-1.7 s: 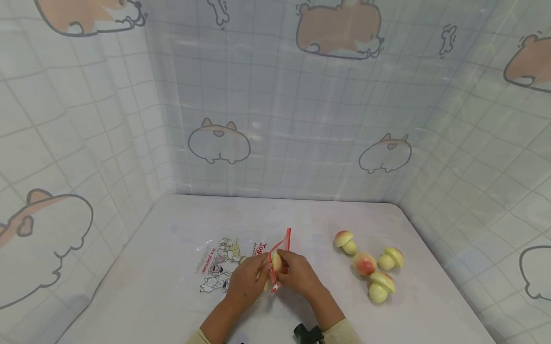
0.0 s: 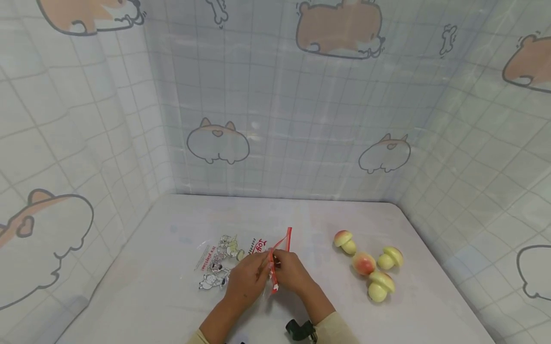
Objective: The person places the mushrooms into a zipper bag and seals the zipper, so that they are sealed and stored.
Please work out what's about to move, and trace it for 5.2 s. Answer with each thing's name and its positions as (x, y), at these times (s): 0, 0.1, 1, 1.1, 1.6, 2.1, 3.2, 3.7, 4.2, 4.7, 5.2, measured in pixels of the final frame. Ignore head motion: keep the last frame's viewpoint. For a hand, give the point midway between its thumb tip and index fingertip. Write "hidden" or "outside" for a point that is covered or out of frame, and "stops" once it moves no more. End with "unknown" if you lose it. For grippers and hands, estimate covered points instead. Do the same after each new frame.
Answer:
yellow toy mushroom with red cap: (363, 264) (363, 264) (363, 264) (363, 264) (363, 264) (363, 264) (362, 263) (362, 263) (361, 262) (358, 258) (346, 255)
right hand: (258, 267) (258, 266) (271, 264) (275, 263) (304, 255) (325, 251) (355, 260) (355, 265) (358, 266) (354, 261) (341, 258)

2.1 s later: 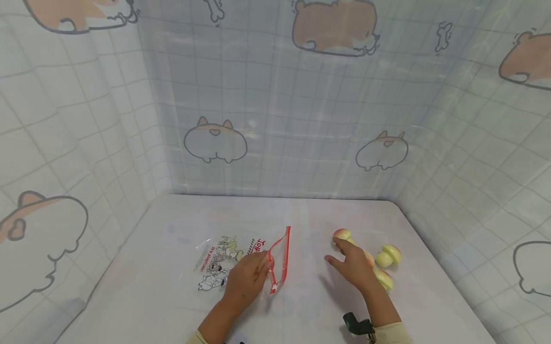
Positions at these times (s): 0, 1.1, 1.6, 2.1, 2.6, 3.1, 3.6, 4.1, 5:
yellow toy mushroom with red cap: (369, 259) (360, 261) (360, 261) (359, 260) (356, 257) (344, 253) (325, 252) (306, 250) (283, 250)
right hand: (323, 250) (353, 258) (353, 263) (356, 264) (353, 260) (340, 256) (320, 255) (302, 254) (278, 254)

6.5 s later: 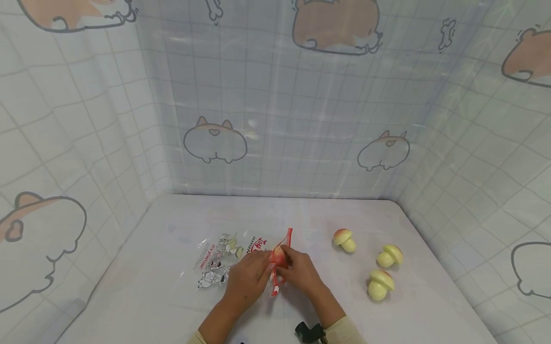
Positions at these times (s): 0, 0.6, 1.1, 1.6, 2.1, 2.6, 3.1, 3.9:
right hand: (268, 260) (260, 266) (259, 270) (259, 271) (258, 271) (263, 267) (287, 259) (316, 258)

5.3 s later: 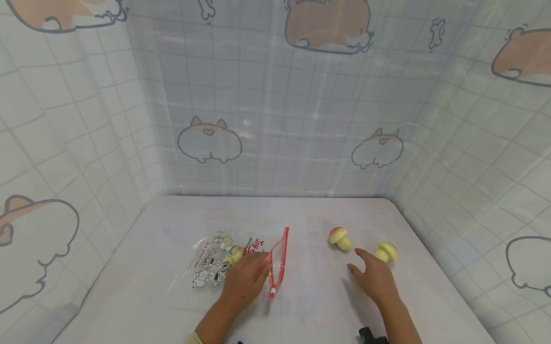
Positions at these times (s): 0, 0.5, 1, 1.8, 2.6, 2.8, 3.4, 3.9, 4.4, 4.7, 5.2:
yellow toy mushroom with red cap: (374, 281) (374, 281) (372, 283) (373, 282) (354, 272) (346, 268) (328, 264) (312, 263) (300, 264) (292, 265) (281, 265)
right hand: (347, 260) (355, 263) (366, 268) (369, 274) (349, 261) (341, 259) (323, 255) (307, 255) (294, 256) (286, 257) (274, 258)

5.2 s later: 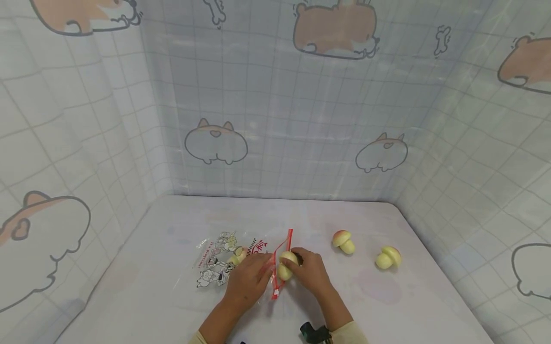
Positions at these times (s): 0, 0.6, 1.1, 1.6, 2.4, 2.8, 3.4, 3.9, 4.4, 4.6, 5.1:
right hand: (278, 259) (270, 257) (267, 260) (261, 263) (257, 265) (257, 265) (258, 266) (266, 261) (277, 256) (282, 254) (298, 249)

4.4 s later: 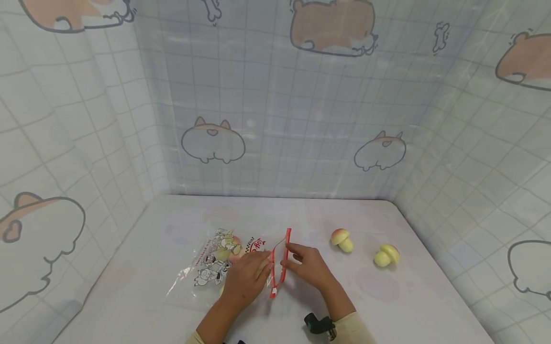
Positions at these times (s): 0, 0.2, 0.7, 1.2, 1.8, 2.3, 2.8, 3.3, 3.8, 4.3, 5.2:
right hand: (276, 255) (281, 253) (296, 248) (312, 245) (327, 241) (340, 239) (343, 241) (341, 245) (342, 247) (341, 246) (337, 245)

